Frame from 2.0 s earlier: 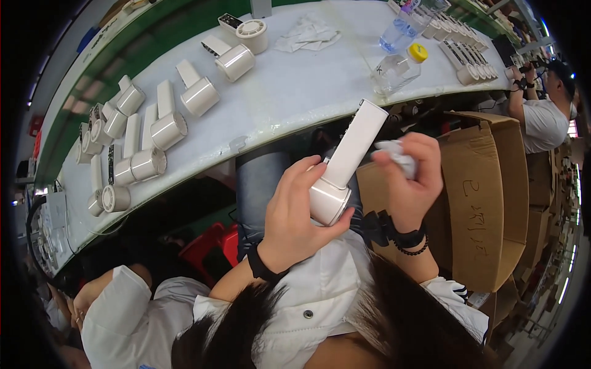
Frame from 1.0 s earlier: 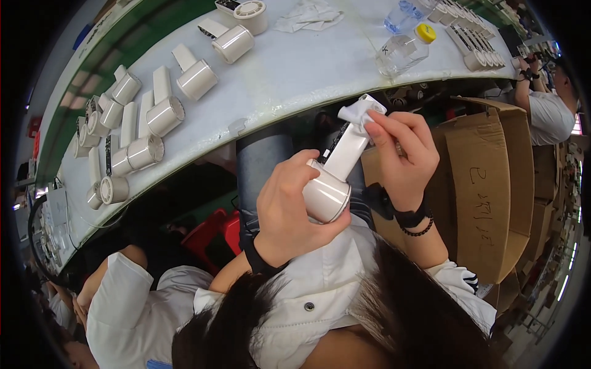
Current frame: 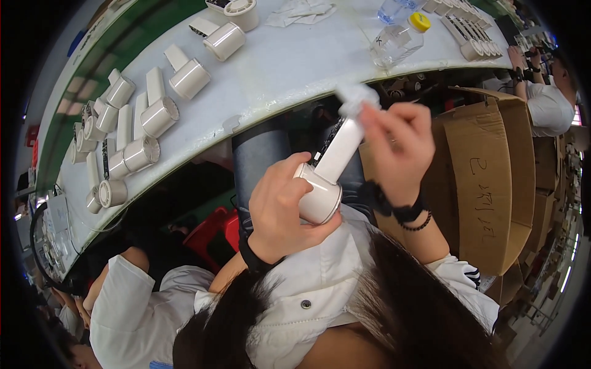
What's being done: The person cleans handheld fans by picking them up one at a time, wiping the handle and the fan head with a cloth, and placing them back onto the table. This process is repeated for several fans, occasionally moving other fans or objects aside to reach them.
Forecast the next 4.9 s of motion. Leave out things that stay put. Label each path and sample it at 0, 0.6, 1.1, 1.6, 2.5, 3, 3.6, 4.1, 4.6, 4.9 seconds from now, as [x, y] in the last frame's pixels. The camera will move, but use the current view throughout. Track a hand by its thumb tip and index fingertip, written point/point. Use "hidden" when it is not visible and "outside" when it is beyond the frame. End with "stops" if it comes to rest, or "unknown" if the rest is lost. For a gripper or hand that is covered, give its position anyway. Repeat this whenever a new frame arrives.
white handheld fan: [328, 175] [332, 182] [318, 184] [312, 190] [319, 193] [309, 184] [313, 174] [305, 79] [282, 58] [282, 58]
small white wiping cloth: [357, 100] [394, 94] [338, 125] [309, 155] [413, 138] [329, 166] [336, 136] [374, 99] [360, 108] [358, 108]
white handheld fan: [222, 39] [222, 39] [222, 39] [222, 39] [222, 39] [222, 39] [222, 39] [222, 39] [222, 39] [206, 50]
white handheld fan: [187, 75] [187, 75] [187, 75] [187, 75] [187, 75] [187, 75] [187, 75] [187, 75] [187, 75] [172, 83]
left hand: [333, 205]/[310, 181] [333, 217]/[301, 174] [311, 209]/[292, 169] [306, 212]/[287, 172] [311, 229]/[293, 178] [313, 222]/[288, 178] [313, 207]/[292, 172] [323, 108]/[297, 80] [240, 52]/[230, 19] [208, 75]/[220, 43]
right hand: [360, 144]/[356, 130] [411, 94]/[407, 87] [358, 138]/[359, 131] [342, 168]/[325, 163] [421, 140]/[432, 121] [343, 157]/[346, 150] [339, 136]/[339, 132] [381, 91]/[385, 91] [371, 98]/[372, 100] [369, 96]/[370, 97]

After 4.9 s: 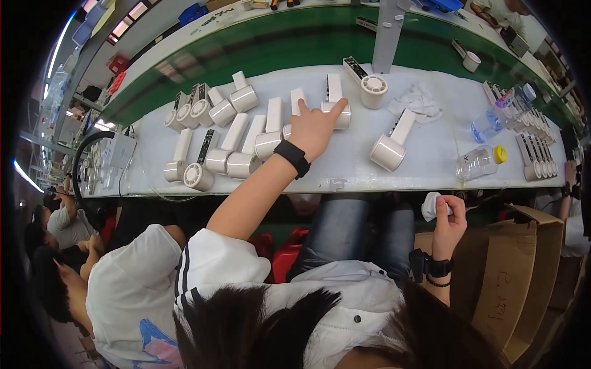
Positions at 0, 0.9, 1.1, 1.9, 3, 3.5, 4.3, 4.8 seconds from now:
small white wiping cloth: [430, 206] [429, 172] [432, 158] [428, 155] [427, 151] hidden hidden hidden
clear bottle with yellow cap: [479, 162] [479, 162] [479, 162] [479, 162] [479, 162] [479, 162] [485, 162] [460, 173]
white handheld fan: [336, 108] [319, 114] stops
white handheld fan: [296, 118] [292, 137] stops
white handheld fan: [368, 25] [368, 25] [366, 35] [355, 87] [347, 96] stops
white handheld fan: [469, 59] [469, 59] [469, 59] [469, 59] [420, 66] [398, 83] stops
left hand: [325, 126]/[344, 103] [339, 60]/[333, 39] [354, 35]/[352, 20] [354, 89]/[369, 66] [434, 69]/[421, 56] [448, 126]/[448, 99] [349, 198]/[351, 178] [423, 204]/[425, 165]
right hand: [442, 199]/[442, 199] [437, 173]/[441, 173] [437, 162]/[441, 160] [435, 154]/[438, 152] [427, 154]/[432, 144] [426, 162]/[425, 146] [481, 158]/[505, 141] [474, 190]/[454, 177]

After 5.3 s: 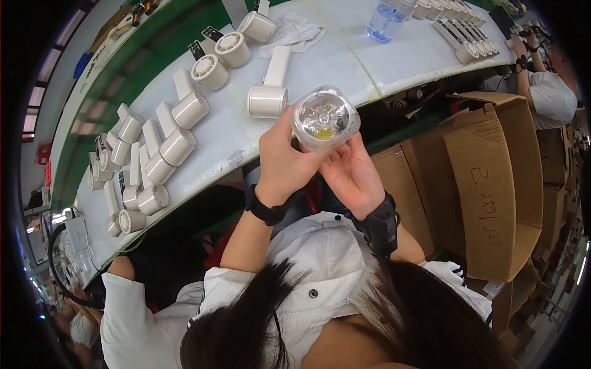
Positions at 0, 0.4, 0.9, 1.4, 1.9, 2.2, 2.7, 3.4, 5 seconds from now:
white handheld fan: [271, 90] [271, 90] [272, 89] [245, 131] [269, 159] [276, 169] [283, 173] [282, 180] [288, 213]
small white wiping cloth: hidden hidden [398, 49] [391, 24] [271, 136] [297, 114] [305, 121] [295, 120] [301, 161]
clear bottle with yellow cap: [325, 118] [337, 128] [376, 49] [360, 58] stops
left hand: [339, 142]/[318, 108] [344, 155]/[313, 109] [300, 111]/[256, 77] [254, 150]/[238, 126] [288, 180]/[259, 142] [293, 191]/[260, 150] [302, 204]/[239, 164] [303, 206]/[255, 194] [306, 227]/[259, 230]
right hand: [357, 122]/[330, 119] [358, 124]/[330, 123] [379, 47]/[415, 22] [400, 34]/[402, 20] [320, 118]/[296, 106] [322, 117]/[302, 108] [324, 147]/[297, 143] [329, 148]/[296, 138] [348, 161]/[330, 153]

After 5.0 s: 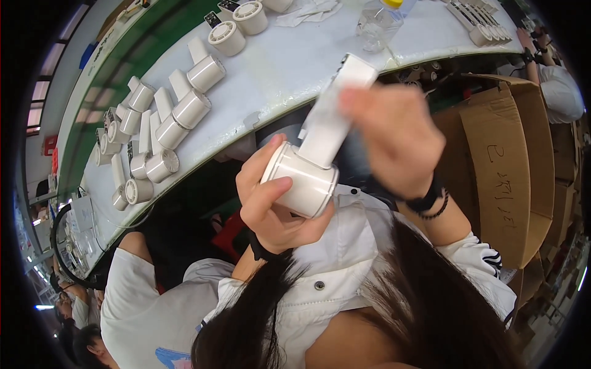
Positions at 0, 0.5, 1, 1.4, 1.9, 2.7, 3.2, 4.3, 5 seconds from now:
white handheld fan: [312, 161] [296, 141] [290, 141] [296, 142] [292, 154] [323, 165] [317, 160] [299, 168] [305, 170]
small white wiping cloth: [328, 106] [428, 44] [283, 117] [313, 89] [306, 141] [402, 73] [346, 125] [316, 135] [370, 117]
left hand: [328, 183]/[282, 174] [249, 154]/[287, 118] [253, 144]/[300, 127] [259, 146]/[306, 133] [281, 171]/[296, 136] [329, 202]/[315, 153] [321, 189]/[302, 147] [308, 186]/[283, 149] [315, 195]/[282, 158]
right hand: [375, 111]/[359, 96] [433, 59]/[432, 41] [317, 118]/[303, 109] [331, 122]/[320, 110] [320, 158]/[318, 146] [413, 73]/[417, 62] [340, 158]/[337, 144] [338, 151]/[321, 138] [392, 116]/[393, 89]

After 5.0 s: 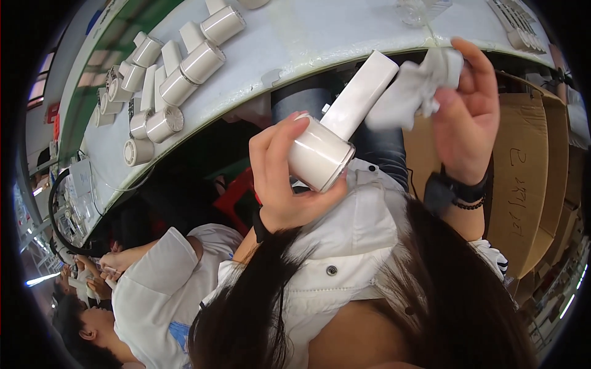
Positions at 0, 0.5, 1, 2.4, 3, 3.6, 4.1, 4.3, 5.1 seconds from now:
white handheld fan: [332, 137] [327, 141] [110, 145] [117, 154] stops
small white wiping cloth: [417, 88] [369, 81] [509, 79] [336, 33] [363, 20] [354, 28] [350, 34] [344, 26] [298, 71]
white handheld fan: hidden hidden hidden hidden hidden hidden outside outside [275, 64]
left hand: [336, 167]/[306, 121] [336, 173]/[304, 138] [142, 140]/[103, 150] outside outside outside outside unknown
right hand: [442, 92]/[447, 62] [394, 92]/[378, 81] unknown

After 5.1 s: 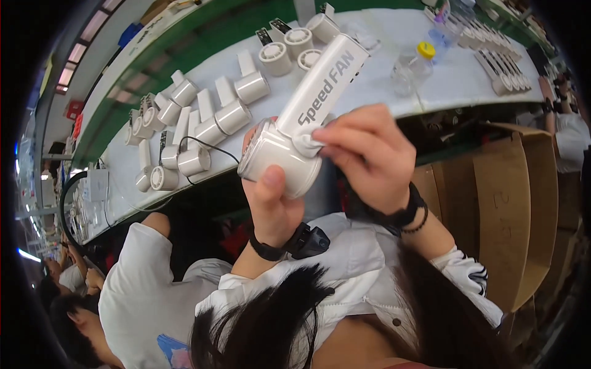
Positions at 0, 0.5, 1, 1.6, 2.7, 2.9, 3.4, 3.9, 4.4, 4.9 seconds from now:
small white wiping cloth: [307, 141] [328, 163] [398, 81] [430, 133] [444, 119] [380, 181] [433, 140] [406, 173] [401, 120] [409, 135]
white handheld fan: [295, 137] [313, 163] [320, 183] [323, 178] [340, 193] [348, 191] [363, 190] [356, 186] [336, 174] [169, 138]
left hand: [271, 169]/[273, 118] [319, 207]/[286, 143] [290, 210]/[307, 154] [297, 199]/[315, 151] [359, 221]/[321, 177] [361, 220]/[342, 196] [363, 206]/[378, 206] [353, 201]/[373, 215] [324, 195]/[343, 193] [206, 141]/[180, 123]
right hand: [332, 142]/[332, 122] [344, 147]/[354, 138] [419, 90]/[429, 82] [458, 151]/[465, 108] [460, 140]/[479, 117] [390, 196]/[391, 176] [417, 149]/[431, 130] [410, 179]/[410, 155] [415, 128]/[412, 114] [413, 138]/[412, 126]

